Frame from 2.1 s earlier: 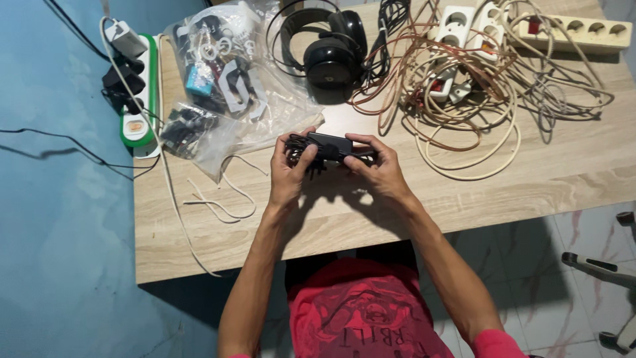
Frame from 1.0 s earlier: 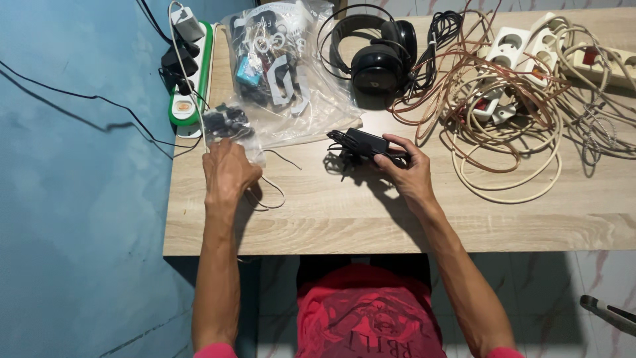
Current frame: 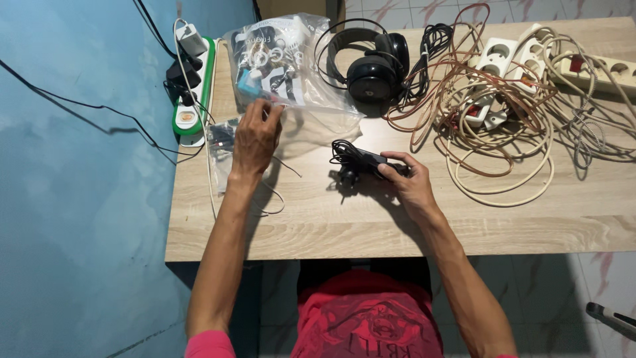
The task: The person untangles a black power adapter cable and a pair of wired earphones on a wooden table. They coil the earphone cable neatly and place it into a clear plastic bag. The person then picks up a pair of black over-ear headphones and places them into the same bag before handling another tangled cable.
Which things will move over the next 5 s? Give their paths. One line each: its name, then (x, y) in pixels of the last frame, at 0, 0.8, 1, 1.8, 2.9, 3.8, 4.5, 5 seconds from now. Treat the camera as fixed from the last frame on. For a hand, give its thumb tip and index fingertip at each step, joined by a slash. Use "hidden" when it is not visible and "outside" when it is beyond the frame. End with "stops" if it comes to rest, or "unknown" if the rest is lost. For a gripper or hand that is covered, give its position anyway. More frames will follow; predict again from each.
black power adapter with bundled cord: (365, 162) (312, 109) (317, 98) hidden hidden hidden hidden hidden
large clear printed plastic bag: (285, 76) (281, 63) (280, 63) (282, 66) (282, 75) (278, 79) (281, 85) (265, 87)
black over-ear headphones: (371, 65) (371, 65) (371, 65) (371, 65) (371, 65) (372, 63) (381, 30) (307, 51)
left hand: (277, 115)/(280, 109) (260, 115)/(280, 77) (278, 121)/(294, 89) (310, 110)/(310, 91) (284, 124)/(285, 82) (301, 104)/(299, 92) (298, 119)/(300, 101) (319, 67)/(280, 46)
right hand: (382, 167)/(381, 156) (322, 117)/(329, 107) (314, 95)/(323, 88) (289, 80)/(294, 70) (300, 110)/(295, 79) (373, 97)/(383, 57) (376, 64)/(411, 22) (313, 78)/(326, 43)

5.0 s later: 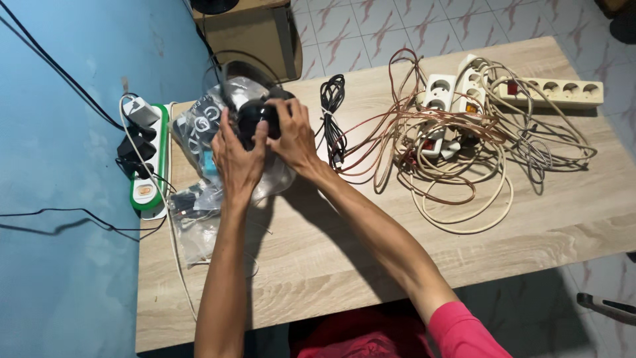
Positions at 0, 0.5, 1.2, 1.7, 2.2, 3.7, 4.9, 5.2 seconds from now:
black over-ear headphones: (254, 105) (267, 109) (281, 111) (280, 109) stops
bundled black USB cable: (332, 117) (330, 115) (315, 104) (331, 109) stops
reddish-brown cord with black plug: (386, 144) (386, 144) (386, 144) (384, 149) (396, 139) (427, 129) (385, 149) (384, 150)
left hand: (266, 125)/(224, 108) (282, 136)/(250, 113) (297, 147)/(260, 116) (293, 147)/(260, 114) (291, 146)/(282, 117) (423, 158)/(417, 123) (369, 201)/(361, 180) (357, 176)/(348, 163)
right hand: (263, 133)/(270, 99) (319, 129)/(339, 129) (317, 119)/(319, 113) (366, 165)/(354, 159) (460, 139)/(447, 125) (527, 113)/(527, 107) (371, 214)/(374, 190) (475, 180)/(484, 166)

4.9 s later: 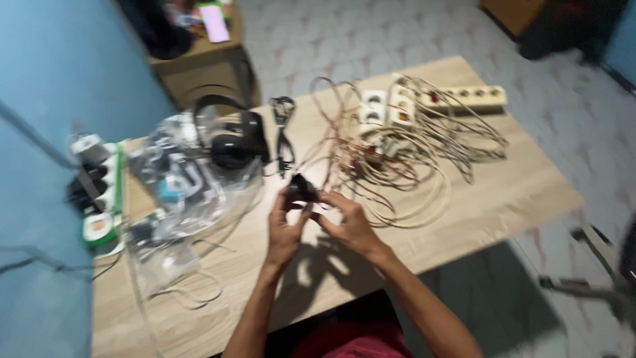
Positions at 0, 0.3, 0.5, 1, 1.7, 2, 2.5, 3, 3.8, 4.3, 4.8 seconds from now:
thin braided cable: (459, 154) (459, 154) (458, 145) (490, 107) (314, 227) (299, 239) (294, 238) (290, 233) (294, 251) (323, 232) (336, 229)
left hand: (312, 205)/(303, 187) (303, 185)/(294, 175) (311, 178)/(303, 169) (317, 166)/(309, 154) (300, 214)/(298, 201) (291, 253)/(290, 240) (291, 250)/(287, 240) (282, 238)/(283, 234) (281, 258)/(275, 245) (313, 244)/(309, 229) (329, 232)/(327, 229)
right hand: (316, 216)/(316, 194) (406, 173)/(411, 160) (446, 143)/(464, 131) (496, 98)/(488, 102) (322, 231)/(318, 225) (312, 243)/(304, 236) (296, 250)/(291, 240) (290, 234)/(288, 230) (310, 246)/(302, 242) (352, 231)/(329, 216) (348, 223)/(338, 217)

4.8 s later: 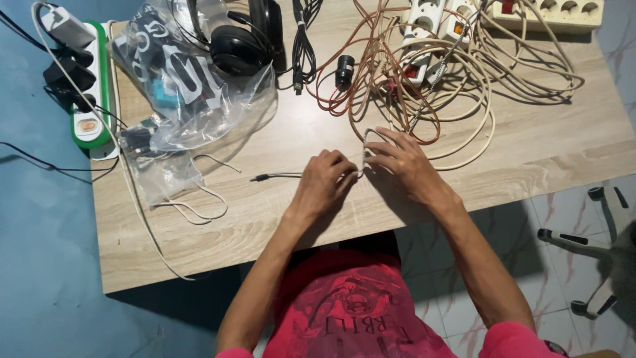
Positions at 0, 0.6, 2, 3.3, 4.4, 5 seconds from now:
thin braided cable: (361, 171) (348, 168) (365, 153) (363, 162) (374, 141) (376, 148)
left hand: (356, 176)/(354, 172) (344, 173)/(341, 164) (352, 168)/(344, 150) (336, 166)/(339, 164) (374, 153)/(368, 144) (373, 157)/(375, 151)
right hand: (378, 168)/(368, 160) (367, 164)/(357, 159) (380, 149)/(377, 139) (394, 183)/(390, 171) (386, 148)/(381, 140) (386, 148)/(387, 142)

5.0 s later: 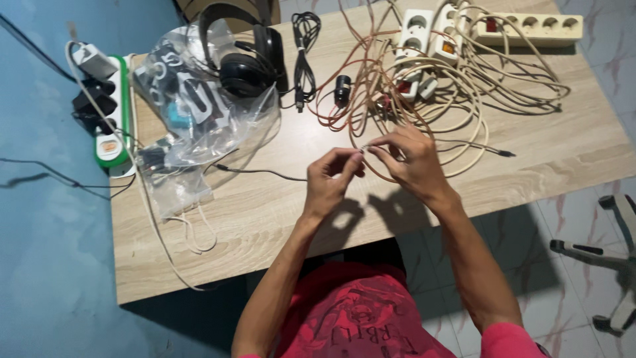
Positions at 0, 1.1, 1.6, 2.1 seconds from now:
thin braided cable: (363, 150) (391, 154) stops
left hand: (360, 159)/(362, 154) (386, 163)/(387, 159) (385, 171)/(382, 163) (374, 170)/(372, 167)
right hand: (372, 150)/(373, 144) (439, 125)/(424, 123) (423, 125)/(413, 113) (491, 118)/(481, 108)

